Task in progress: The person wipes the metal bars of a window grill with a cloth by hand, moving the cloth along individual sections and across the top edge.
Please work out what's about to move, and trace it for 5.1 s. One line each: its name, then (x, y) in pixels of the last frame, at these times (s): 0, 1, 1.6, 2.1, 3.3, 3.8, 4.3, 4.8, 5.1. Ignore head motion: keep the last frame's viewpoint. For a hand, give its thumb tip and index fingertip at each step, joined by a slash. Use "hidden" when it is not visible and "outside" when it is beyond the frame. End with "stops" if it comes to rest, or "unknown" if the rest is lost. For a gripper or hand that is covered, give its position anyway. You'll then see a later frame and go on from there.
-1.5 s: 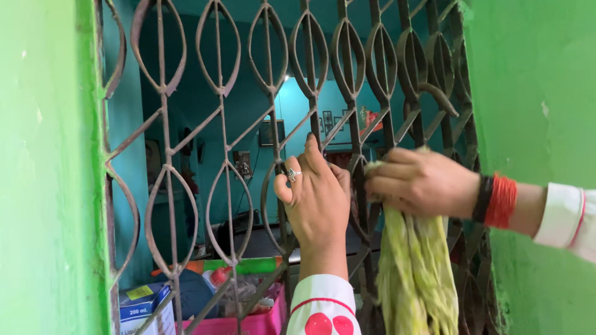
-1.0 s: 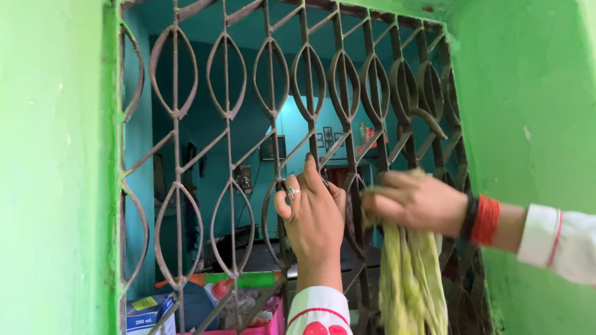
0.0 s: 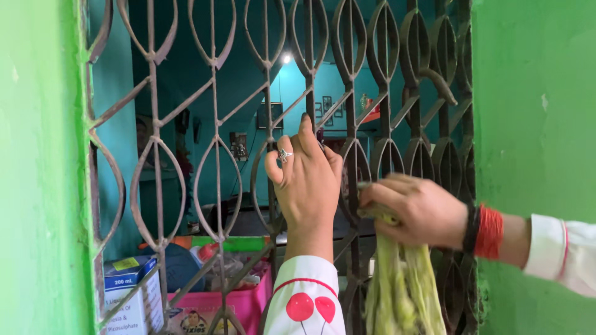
yellow-green cloth: (403, 270) (409, 220) (414, 228) (415, 232) (416, 242) (420, 248) (417, 257) (410, 263) (408, 240)
right hand: (377, 223)/(368, 202) (382, 177)/(365, 162) (379, 183)/(365, 161) (384, 195)/(361, 171) (388, 200)/(360, 179) (396, 208)/(364, 186) (387, 213)/(362, 199) (379, 220)/(364, 202) (380, 192)/(368, 178)

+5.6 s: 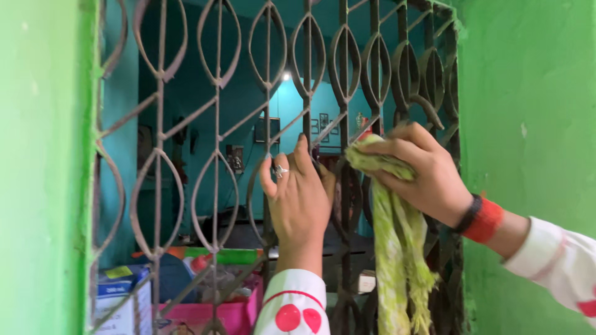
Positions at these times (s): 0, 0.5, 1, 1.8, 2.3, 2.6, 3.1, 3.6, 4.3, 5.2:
yellow-green cloth: (397, 223) (369, 286) (381, 255) (381, 249) (385, 197) (378, 219) (378, 228) (382, 229) (355, 209) (356, 210)
right hand: (377, 178)/(369, 151) (356, 254)/(344, 227) (346, 172)/(361, 123) (350, 181)/(339, 156) (366, 138)/(352, 111) (352, 176)/(334, 153) (352, 182)/(335, 154) (357, 190)/(335, 152) (338, 156)/(322, 132) (331, 142)/(326, 124)

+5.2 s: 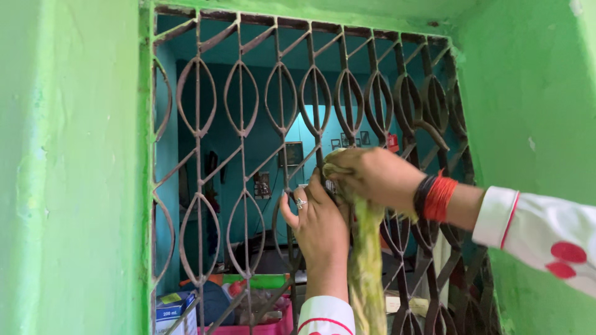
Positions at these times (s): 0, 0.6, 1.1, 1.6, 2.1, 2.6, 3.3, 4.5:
yellow-green cloth: (367, 237) (385, 223) (371, 237) (375, 240) (370, 244) (369, 247) (376, 229) (392, 224)
right hand: (337, 179)/(332, 164) (365, 158)/(354, 152) (349, 176)/(340, 158) (354, 184)/(342, 159) (338, 177)/(336, 165) (342, 183)/(337, 175) (366, 164)/(355, 158) (375, 172)/(347, 163)

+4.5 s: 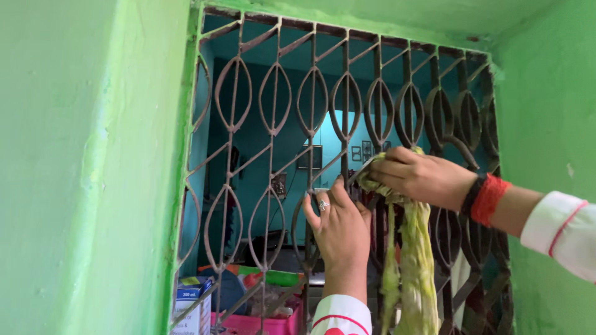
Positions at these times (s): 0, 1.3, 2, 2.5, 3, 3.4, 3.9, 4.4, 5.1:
yellow-green cloth: (414, 237) (361, 261) (352, 224) (347, 243) (354, 248) (355, 252) (353, 257) (347, 266) (336, 263)
left hand: (366, 207)/(339, 181) (343, 209)/(341, 172) (344, 175)/(351, 147) (345, 170)/(354, 142) (351, 170)/(368, 143) (349, 185)/(356, 149) (345, 189)/(354, 158) (340, 184)/(348, 151) (326, 181)/(335, 155)
right hand: (402, 183)/(374, 171) (401, 192)/(397, 171) (399, 185)/(406, 169) (401, 182)/(409, 165) (405, 183)/(412, 167) (406, 183)/(413, 170) (405, 185)/(410, 170) (400, 182)/(407, 167) (390, 189)/(397, 180)

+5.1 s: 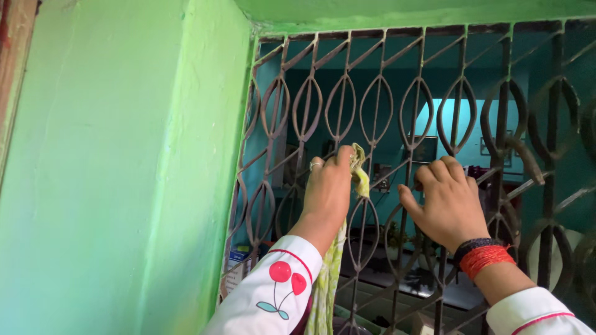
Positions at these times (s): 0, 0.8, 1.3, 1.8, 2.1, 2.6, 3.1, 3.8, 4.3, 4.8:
yellow-green cloth: (337, 242) (379, 184) (364, 184) (347, 199) (356, 194) (354, 193) (401, 187) (410, 183) (355, 187) (359, 170)
left hand: (339, 176)/(347, 156) (365, 171)/(362, 158) (353, 176)/(347, 157) (340, 184)/(335, 166) (342, 182)/(339, 162) (334, 182)/(332, 171) (379, 171)/(382, 163) (388, 168)/(391, 158) (348, 189)/(343, 158) (342, 166)/(346, 151)
right hand: (402, 189)/(422, 181) (400, 196)/(414, 183) (396, 193)/(414, 187) (390, 195)/(408, 191) (390, 199)/(405, 196) (391, 199)/(409, 197) (389, 203)/(400, 179) (390, 200)/(398, 172) (384, 196)/(397, 173) (355, 181)/(340, 137)

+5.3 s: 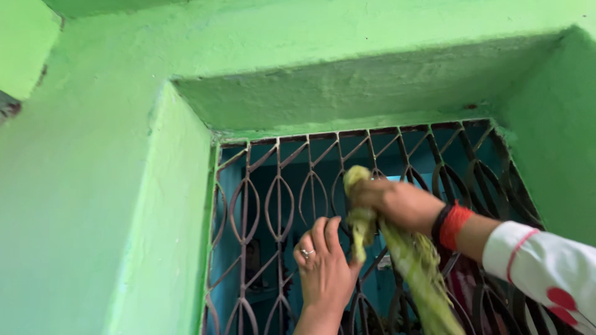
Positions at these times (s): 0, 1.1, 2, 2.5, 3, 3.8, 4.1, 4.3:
yellow-green cloth: (402, 247) (387, 250) (388, 250) (389, 267) (386, 255) (383, 236) (383, 250) (385, 260)
left hand: (364, 251)/(331, 216) (349, 246)/(336, 257) (348, 248)/(336, 256) (350, 245)/(336, 253) (350, 244)/(337, 241) (353, 243)/(338, 249) (351, 244)/(340, 252) (351, 244)/(339, 255)
right hand: (373, 209)/(350, 202) (363, 216)/(348, 200) (362, 206)/(344, 200) (362, 241)/(344, 221) (358, 221)/(337, 211) (353, 187)/(334, 182) (346, 214)/(328, 197) (357, 234)/(333, 212)

